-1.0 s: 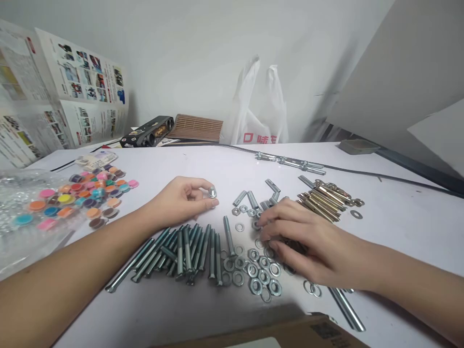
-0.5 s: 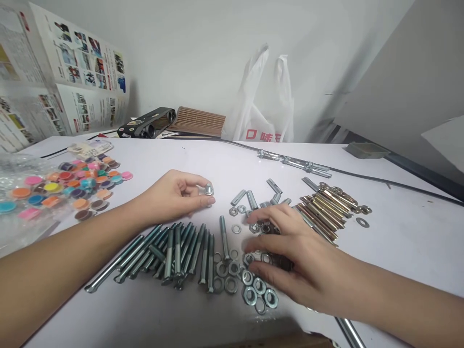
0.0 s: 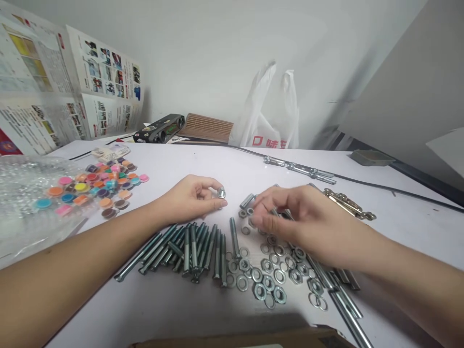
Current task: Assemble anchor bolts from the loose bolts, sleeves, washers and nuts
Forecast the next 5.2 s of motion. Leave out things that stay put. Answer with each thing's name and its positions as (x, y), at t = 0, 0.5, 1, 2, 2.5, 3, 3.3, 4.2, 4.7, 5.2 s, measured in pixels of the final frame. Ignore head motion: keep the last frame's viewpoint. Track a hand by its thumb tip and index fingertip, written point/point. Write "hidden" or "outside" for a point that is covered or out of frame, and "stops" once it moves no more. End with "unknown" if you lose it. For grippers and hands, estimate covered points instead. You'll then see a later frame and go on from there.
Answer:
silver anchor bolt with sleeve: (219, 193) (217, 194) (217, 195) (216, 193) (216, 196) (216, 194) (224, 188) (308, 168) stops
small hex nut: (253, 221) (220, 186) (220, 191) (222, 189) (220, 192) (221, 190) hidden hidden hidden hidden
left hand: (228, 202)/(222, 196) (228, 204)/(225, 203) (227, 203)/(219, 208) (226, 203)/(211, 212) (225, 203)/(214, 212) (225, 204)/(211, 214) (226, 198)/(225, 196) (226, 191)/(221, 202) stops
right hand: (249, 220)/(253, 225) (217, 182)/(228, 196) (217, 182)/(214, 191) (224, 186)/(232, 196) (226, 178)/(219, 183) (222, 197)/(214, 190) (227, 187)/(233, 188) (303, 168)/(312, 165) (297, 166)/(306, 166) (282, 185)/(302, 184)

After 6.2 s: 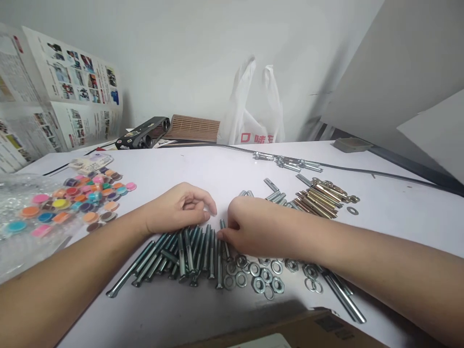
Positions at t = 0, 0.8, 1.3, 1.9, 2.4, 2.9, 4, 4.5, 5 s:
silver bolt: (225, 239) (209, 195) (209, 192) (214, 192) (215, 194) (214, 197) stops
silver metal sleeve: (304, 180) (303, 180) (302, 179) (211, 169) (213, 191) (212, 195) (211, 198) stops
flat washer: (240, 226) (240, 226) (240, 226) (240, 226) (240, 226) (238, 230) (213, 193) stops
thin spring washer: (234, 252) (234, 252) (234, 252) (234, 252) (234, 252) (234, 252) (222, 257) (212, 188) (210, 191)
left hand: (210, 218)/(215, 218) (215, 185)/(211, 193) (221, 198)/(212, 204) (220, 205)/(215, 208) (221, 206)/(212, 210) (220, 201)/(220, 192) (220, 205)/(217, 199) (219, 201)/(220, 193) (219, 201)/(218, 196)
right hand: (222, 237)/(249, 239) (240, 180)/(261, 188) (300, 182)/(315, 180) (214, 179)/(211, 186) (222, 187)/(221, 187) (237, 230)/(251, 228) (231, 259)/(246, 261) (211, 191)/(224, 197) (214, 175)/(234, 186)

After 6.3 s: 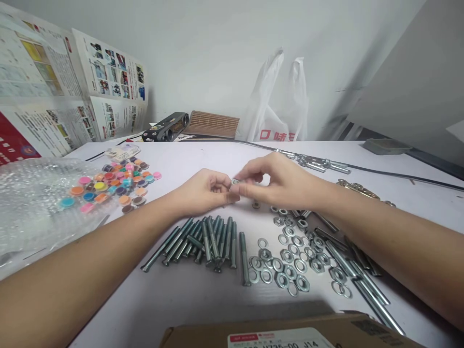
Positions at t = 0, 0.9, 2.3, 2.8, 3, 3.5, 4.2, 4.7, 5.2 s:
silver bolt: (233, 190) (233, 190) (241, 179) (239, 184) (240, 185) (239, 187) (311, 149) hidden hidden
silver metal sleeve: hidden hidden (242, 178) (239, 184) (240, 185) (239, 188) hidden hidden hidden
flat washer: hidden (234, 189) hidden (243, 174) (243, 175) (242, 174) hidden hidden hidden
small hex nut: (235, 183) (233, 185) hidden (245, 169) (244, 171) (242, 170) hidden hidden hidden
left hand: (242, 201)/(228, 199) (243, 199)/(232, 199) (238, 191)/(229, 198) (241, 203)/(226, 204) (242, 205)/(226, 206) (243, 207)/(230, 207) (242, 195)/(231, 204) (243, 193)/(233, 202) (242, 186)/(233, 199)
right hand: (235, 191)/(244, 193) (250, 159)/(255, 185) (247, 170)/(249, 179) (242, 185)/(240, 185) (240, 187)/(243, 189) (240, 190)/(245, 193) (310, 156)/(311, 157) unknown

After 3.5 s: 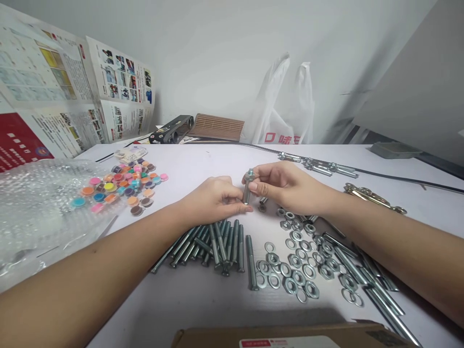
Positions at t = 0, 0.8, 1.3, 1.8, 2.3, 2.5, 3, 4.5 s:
silver bolt: (247, 189) (319, 152) hidden hidden hidden hidden hidden hidden
silver bolt: (251, 262) (251, 262) (251, 262) (251, 262) (251, 262) (252, 263) (258, 244) (245, 192)
left hand: (251, 210)/(237, 209) (250, 198)/(237, 206) (251, 195)/(240, 204) (249, 188)/(240, 201) (247, 190)/(240, 201) (247, 190)/(240, 202) (247, 190)/(241, 202) (247, 204)/(241, 207)
right hand: (248, 193)/(254, 196) (317, 159)/(318, 161) unknown

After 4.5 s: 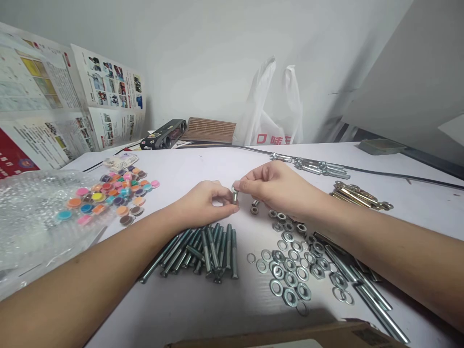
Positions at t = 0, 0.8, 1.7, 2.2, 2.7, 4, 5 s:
silver metal sleeve: hidden (258, 198) (229, 180) (239, 178) (236, 193) (235, 199) (233, 199)
right hand: (233, 184)/(248, 198) (266, 192)/(261, 194) (228, 181)/(241, 191) (250, 169)/(244, 179) unknown

